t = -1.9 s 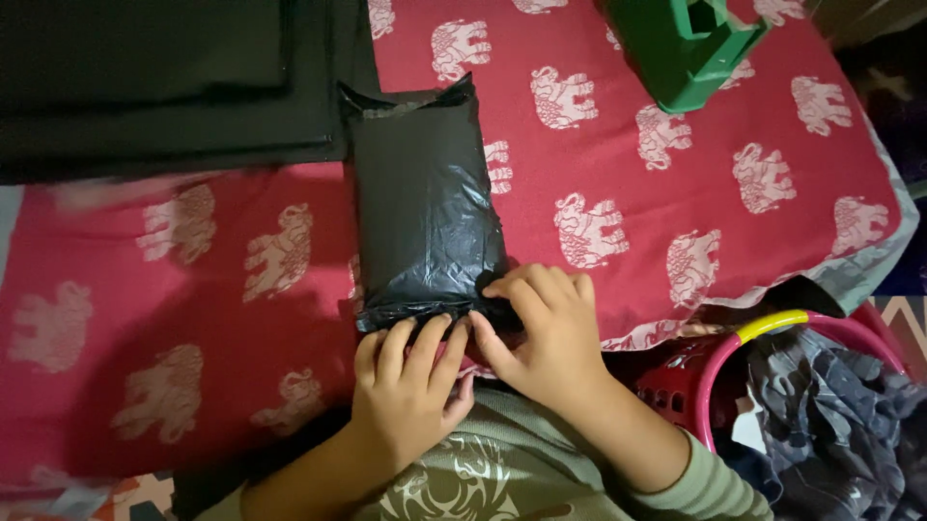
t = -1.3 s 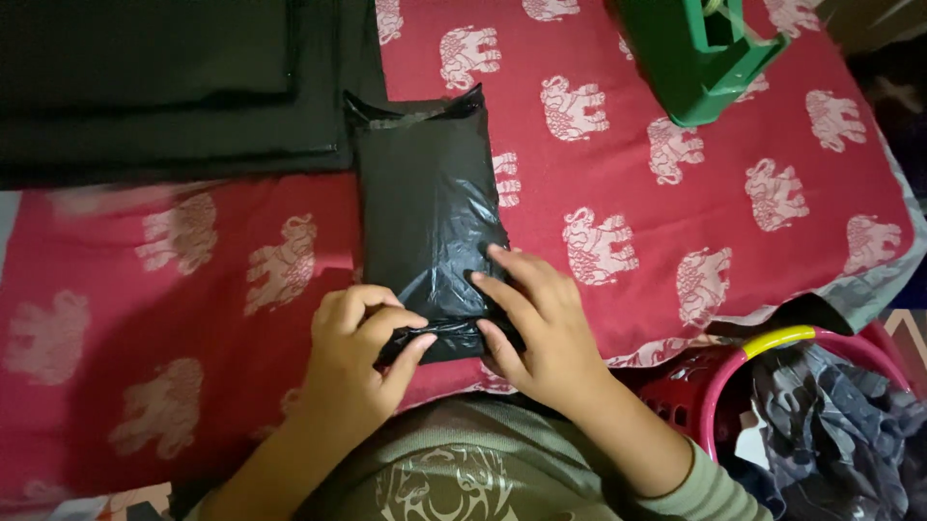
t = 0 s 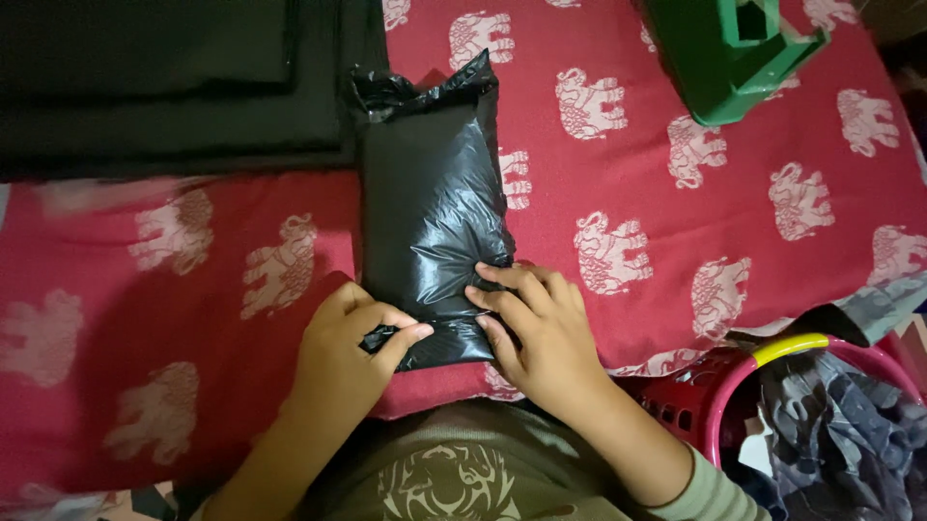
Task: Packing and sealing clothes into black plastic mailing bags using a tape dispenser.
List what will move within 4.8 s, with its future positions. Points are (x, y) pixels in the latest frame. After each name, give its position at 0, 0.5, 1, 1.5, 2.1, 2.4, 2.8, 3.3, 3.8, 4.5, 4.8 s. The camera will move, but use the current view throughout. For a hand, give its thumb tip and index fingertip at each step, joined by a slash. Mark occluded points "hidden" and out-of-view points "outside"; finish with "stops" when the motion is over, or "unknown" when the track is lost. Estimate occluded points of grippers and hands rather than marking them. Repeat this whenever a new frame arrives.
black plastic mailing parcel: (432, 220) (429, 223) (432, 238) (438, 240) (451, 268) (449, 270) (449, 273) (445, 263) (431, 260) stops
left hand: (426, 326)/(410, 330) (424, 356)/(405, 320) (441, 421)/(420, 342) (407, 373)/(418, 359) (416, 401)/(432, 360) (426, 386)/(432, 356) (424, 385)/(430, 360) (426, 390)/(430, 364) (396, 375)/(416, 350) (409, 395)/(410, 349) (413, 411)/(411, 350)
right hand: (479, 320)/(470, 295) (482, 337)/(473, 295) (481, 445)/(476, 333) (531, 333)/(510, 299) (413, 135)/(396, 108) (409, 137)/(395, 122) (412, 140)/(396, 104) outside (823, 12)/(784, 40) (780, 30)/(763, 38) (822, 12)/(795, 23)

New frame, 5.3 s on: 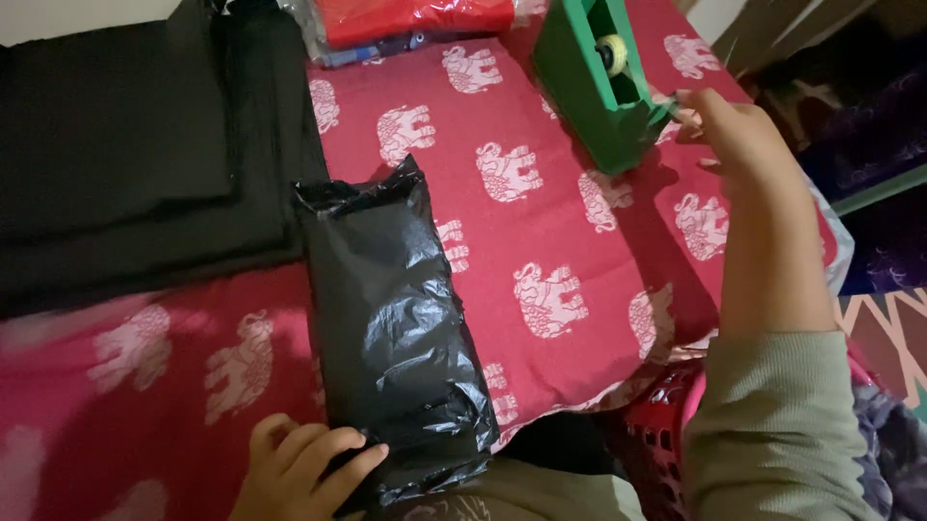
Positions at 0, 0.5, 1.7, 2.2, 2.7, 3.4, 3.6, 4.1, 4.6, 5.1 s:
black plastic mailing parcel: (391, 337) (384, 340) (346, 261) (346, 261) (346, 261) (346, 261) (346, 261) (346, 261) (368, 298) (366, 274)
strip of clear tape: (669, 101) (655, 97) (635, 132) (627, 135) (629, 133) (694, 116) (711, 137) (534, 352) (509, 422) (495, 455)
left hand: (381, 508)/(382, 449) (365, 505)/(373, 463) (624, 183)/(641, 111) (625, 186)/(637, 114) (620, 192)/(644, 96) (473, 459)/(499, 455) (315, 474)/(350, 422) (343, 485)/(321, 393) (370, 431)/(392, 406) (382, 397)/(368, 383)
right hand: (684, 95)/(670, 123) (663, 100)/(653, 119) (630, 137)/(619, 162) (623, 142)/(614, 164) (619, 140)/(611, 159) (698, 114)/(691, 149) (706, 137)/(701, 171) (528, 367)/(536, 371) (505, 435)/(521, 435) (479, 478)/(510, 470)

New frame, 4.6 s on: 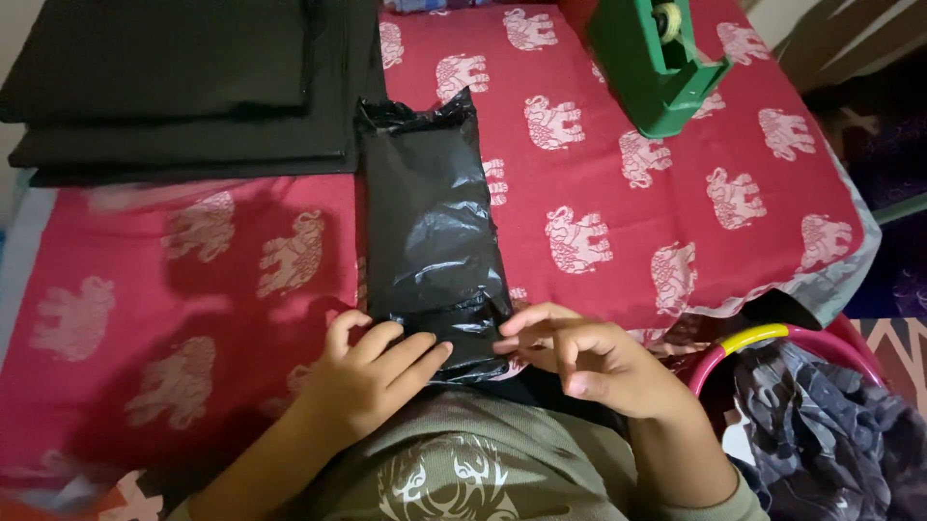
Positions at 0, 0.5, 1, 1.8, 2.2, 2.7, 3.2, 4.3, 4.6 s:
black plastic mailing parcel: (430, 243) (428, 221) (430, 215) (426, 206) (428, 203) (429, 203) (430, 204) (420, 251) (431, 268)
strip of clear tape: (569, 372) (551, 401) (467, 384) (433, 305) (433, 304) (432, 302) (434, 291) hidden hidden
left hand: (421, 365)/(444, 347) (432, 339)/(421, 323) (429, 329)/(429, 306) (418, 317)/(408, 302) (423, 311)/(413, 295) (421, 310)/(413, 296) (420, 314)/(410, 300) (301, 298)/(276, 266) (292, 345)/(313, 303)
right hand: (568, 381)/(576, 388) (538, 416)/(566, 415) (457, 402)/(493, 389) (443, 324)/(467, 299) (445, 311)/(452, 267) (437, 306)/(448, 252) (437, 313)/(468, 251) (451, 284)/(439, 241) (595, 233)/(543, 175)

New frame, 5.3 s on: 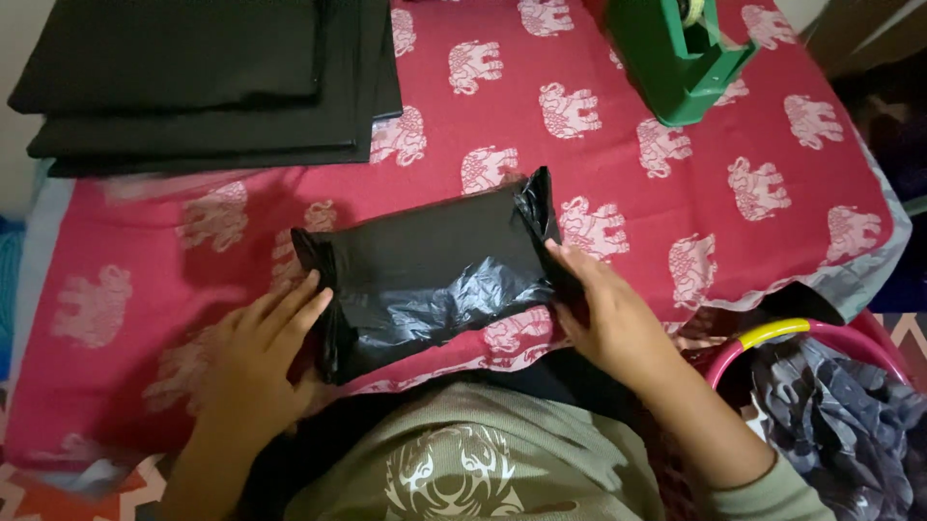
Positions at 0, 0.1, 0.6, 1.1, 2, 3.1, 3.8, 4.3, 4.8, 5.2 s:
black plastic mailing parcel: (433, 275) (430, 274) (436, 276) (424, 258) (404, 272) (391, 265) stops
left hand: (312, 368)/(324, 295) (303, 360)/(331, 298) (315, 315)/(330, 274) (521, 307)/(559, 267) (473, 371)/(499, 351) (470, 363)/(490, 336) (473, 365)/(488, 336) (478, 362)/(489, 337) (479, 362)/(489, 335) (470, 360)/(492, 335)
right hand: (557, 312)/(559, 248) (561, 305)/(556, 250) (564, 307)/(558, 286) (558, 324)/(553, 298) (511, 374)/(517, 360) (492, 335)/(503, 316) (491, 325)/(504, 318) (490, 323)/(501, 316) (495, 318)/(505, 316) (530, 305)/(532, 307)

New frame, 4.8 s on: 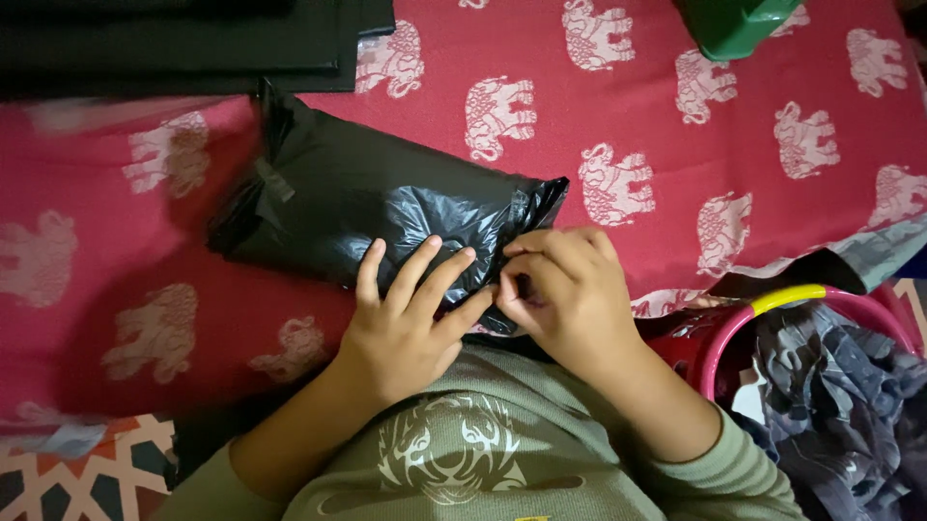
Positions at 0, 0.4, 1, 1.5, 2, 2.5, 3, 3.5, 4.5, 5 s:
strip of clear tape: hidden (528, 257) (520, 262) (528, 245) (519, 257) (511, 268) (500, 270) (531, 247) (525, 242) (563, 199)
left hand: (478, 318)/(490, 290) (469, 316)/(494, 290) (504, 340)/(492, 292) (504, 319)/(488, 299) (501, 326)/(496, 295) (507, 328)/(499, 297) (502, 328)/(497, 297) (522, 324)/(494, 290) (501, 286)/(482, 289) (499, 291)/(483, 292)
right hand: (498, 272)/(510, 270) (538, 259)/(540, 260) (529, 268)/(534, 273) (541, 248)/(543, 248) (502, 287)/(516, 254) (507, 281)/(522, 257) (503, 285)/(519, 265) (532, 254)/(541, 245) (539, 269)/(541, 265) (589, 192)/(575, 191)

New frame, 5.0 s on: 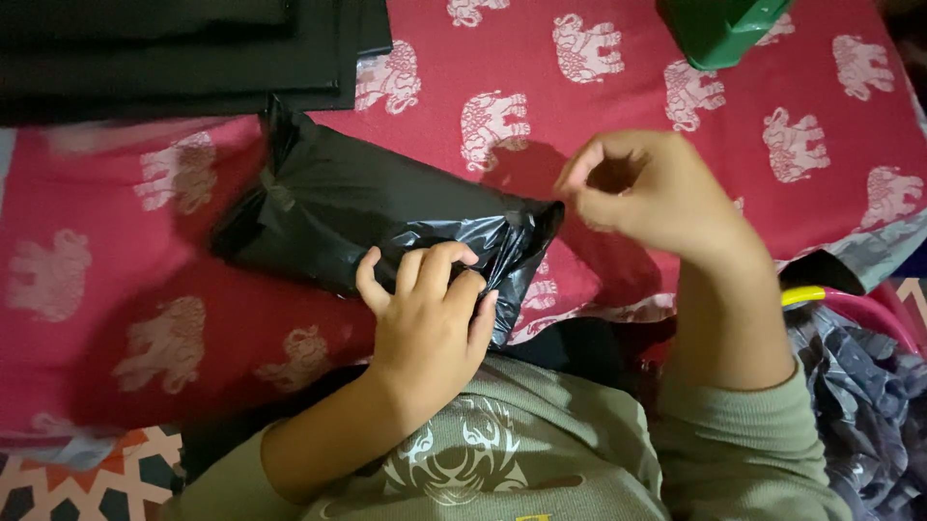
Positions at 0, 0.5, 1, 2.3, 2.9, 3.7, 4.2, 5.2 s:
strip of clear tape: (550, 204) (578, 179) (636, 141) (505, 325) (517, 315) hidden hidden hidden
left hand: (492, 296)/(476, 298) (485, 292)/(477, 300) (473, 301)/(468, 308) (502, 412)/(528, 350) (508, 408)/(528, 345) (513, 409)/(510, 306) (473, 333)/(483, 328) (394, 347)/(372, 353)
right hand: (574, 197)/(562, 196) (605, 162)/(592, 171) (664, 129)/(662, 129) (545, 302)/(517, 268) (517, 332)/(499, 321) (612, 347)/(676, 174) (521, 323)/(547, 261) (487, 325)/(538, 249)

